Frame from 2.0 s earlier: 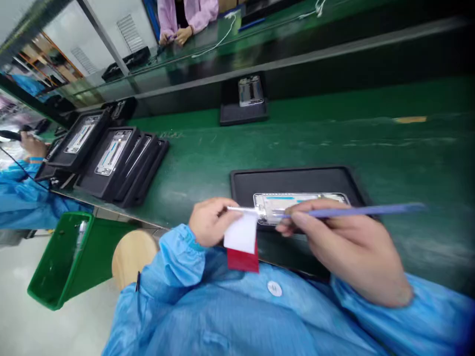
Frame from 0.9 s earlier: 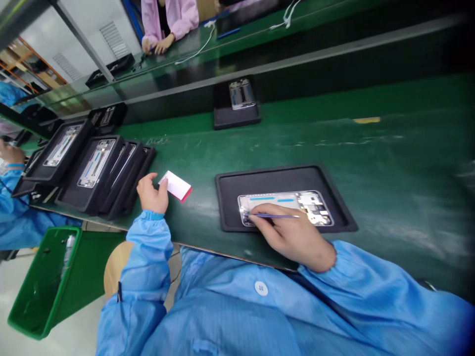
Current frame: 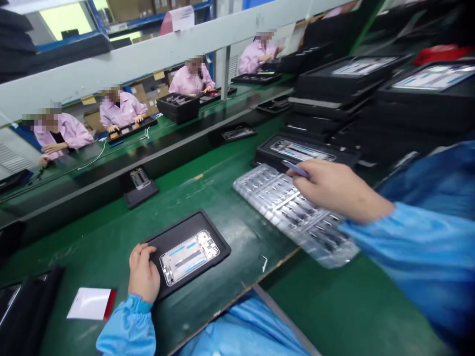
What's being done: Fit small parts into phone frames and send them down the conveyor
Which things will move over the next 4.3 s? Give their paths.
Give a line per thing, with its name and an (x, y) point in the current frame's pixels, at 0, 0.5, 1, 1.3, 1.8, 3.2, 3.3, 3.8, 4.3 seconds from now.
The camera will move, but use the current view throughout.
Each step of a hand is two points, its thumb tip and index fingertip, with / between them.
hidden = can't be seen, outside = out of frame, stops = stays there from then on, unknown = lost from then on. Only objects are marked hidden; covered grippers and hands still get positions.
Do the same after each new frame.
purple pry tool: (297, 170) (273, 174) (233, 211) (196, 259) (216, 265) (204, 265) (204, 263) (213, 229) (215, 235)
black tray with phone frame: (184, 253) (197, 253) (193, 255) (192, 250) stops
small flex cable part: hidden hidden (221, 231) (191, 285) (202, 263) (194, 248) stops
left hand: (150, 263)/(155, 251) (154, 261)/(162, 250) (189, 271)/(192, 263) (195, 290)/(198, 284) (202, 264)/(206, 264) (190, 259)/(189, 248) stops
right hand: (285, 182)/(279, 182) (275, 175)/(286, 180) (217, 227)/(223, 224) (185, 283)/(196, 280) (207, 265)/(199, 266) (207, 254)/(200, 249) (206, 254)/(200, 249) (203, 234)/(204, 238) (201, 240)/(202, 243)

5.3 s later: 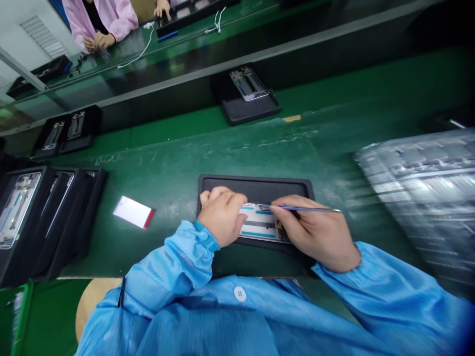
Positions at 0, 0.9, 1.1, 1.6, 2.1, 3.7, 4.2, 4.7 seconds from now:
purple pry tool: (304, 209) (297, 214) (305, 210) (297, 215) (345, 182) (306, 91) (265, 177) (215, 282)
black tray with phone frame: (256, 211) (256, 211) (256, 211) (256, 211) (258, 216) (209, 134) (219, 65) (268, 78)
black tray with phone frame: (246, 94) (246, 94) (246, 94) (246, 94) (246, 94) (294, 65) (260, 142) (223, 224)
left hand: (243, 214)/(245, 204) (242, 215)/(244, 205) (242, 214)/(244, 206) (241, 214)/(243, 205) (213, 203)/(211, 195) (162, 146)/(162, 137) (211, 78)/(203, 83) (101, 205)/(93, 200)
right hand: (273, 206)/(269, 207) (270, 209)/(267, 209) (272, 207)/(269, 207) (270, 209)/(266, 209) (306, 189)/(301, 193) (304, 68)/(308, 57) unknown

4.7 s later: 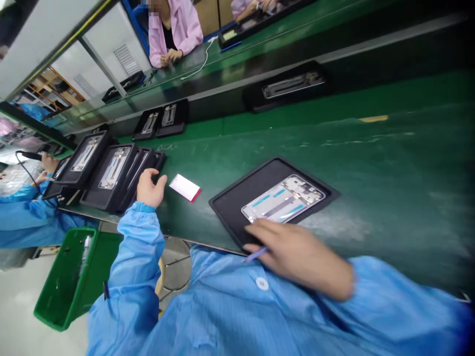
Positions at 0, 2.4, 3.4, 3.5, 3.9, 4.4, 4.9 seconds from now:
purple pry tool: (255, 255) hidden (396, 241) (377, 241) (335, 242) (329, 237) (334, 243)
black tray with phone frame: (273, 205) (328, 232) (320, 232) stops
small flex cable part: hidden outside (367, 222) (360, 224) (330, 226) (325, 223) (326, 223)
left hand: (162, 175)/(158, 170) (334, 216)/(338, 212) (359, 221)/(354, 223) (348, 220)/(346, 219) (308, 233)/(311, 218) stops
right hand: (254, 236)/(249, 232) outside (403, 230)/(359, 222) (390, 234)/(356, 224) (356, 240)/(333, 231) (347, 232)/(336, 229) (339, 231)/(335, 229)

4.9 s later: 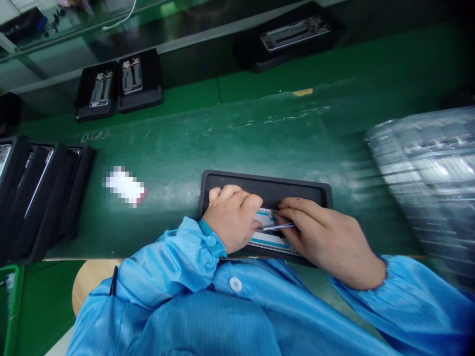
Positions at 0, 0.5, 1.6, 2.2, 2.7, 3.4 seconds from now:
purple pry tool: (276, 227) (276, 229) (434, 214) (341, 223) (346, 225) (353, 224)
small flex cable part: (269, 210) (268, 209) (282, 216) stops
right hand: (280, 215)/(276, 212) (286, 222)/(275, 213) (390, 208)/(349, 199) (297, 215)/(288, 214) (296, 215)/(288, 216) (299, 215)/(293, 214)

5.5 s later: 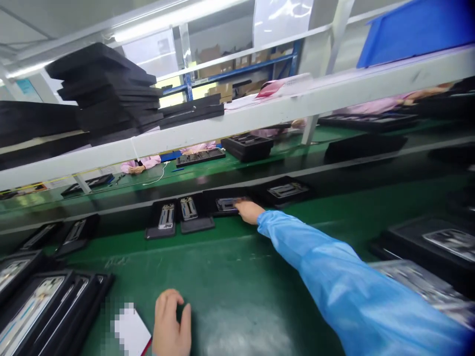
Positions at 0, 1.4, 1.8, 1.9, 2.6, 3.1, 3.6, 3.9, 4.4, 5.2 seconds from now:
purple pry tool: hidden hidden (190, 320) (203, 325) outside outside (437, 283) (425, 280) (425, 272) outside
white and red sticker sheet: (132, 330) hidden outside outside outside (129, 323) (131, 315) stops
black tray with phone frame: (229, 203) (257, 211) stops
black tray with phone frame: (195, 212) (186, 244) (184, 313) (183, 311) outside outside outside outside outside outside
small flex cable part: hidden hidden hidden hidden hidden hidden hidden hidden (393, 276) outside
right hand: (233, 213)/(233, 206) (184, 270)/(184, 263) (202, 354)/(190, 326) (210, 344)/(200, 323) outside outside (435, 289)/(439, 287) (420, 277)/(454, 299) (389, 280)/(408, 297) outside

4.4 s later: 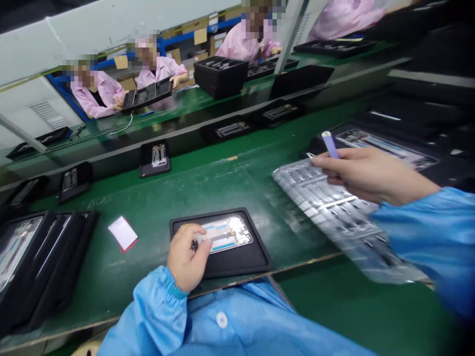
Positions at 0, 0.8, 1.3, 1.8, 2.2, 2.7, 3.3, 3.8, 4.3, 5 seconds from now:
purple pry tool: (330, 146) (244, 213) (275, 288) (253, 266) (242, 255) (232, 254) (226, 254) (227, 258) (257, 234) (249, 235)
small flex cable part: (310, 156) (223, 235) (230, 254) (229, 243) (228, 237) (223, 237) stops
left hand: (207, 239)/(207, 234) (222, 240)/(215, 229) (240, 263)/(233, 244) (230, 251)/(219, 228) (226, 271)/(221, 238) stops
right hand: (307, 158)/(314, 167) (228, 227)/(221, 222) (244, 264)/(230, 265) unknown

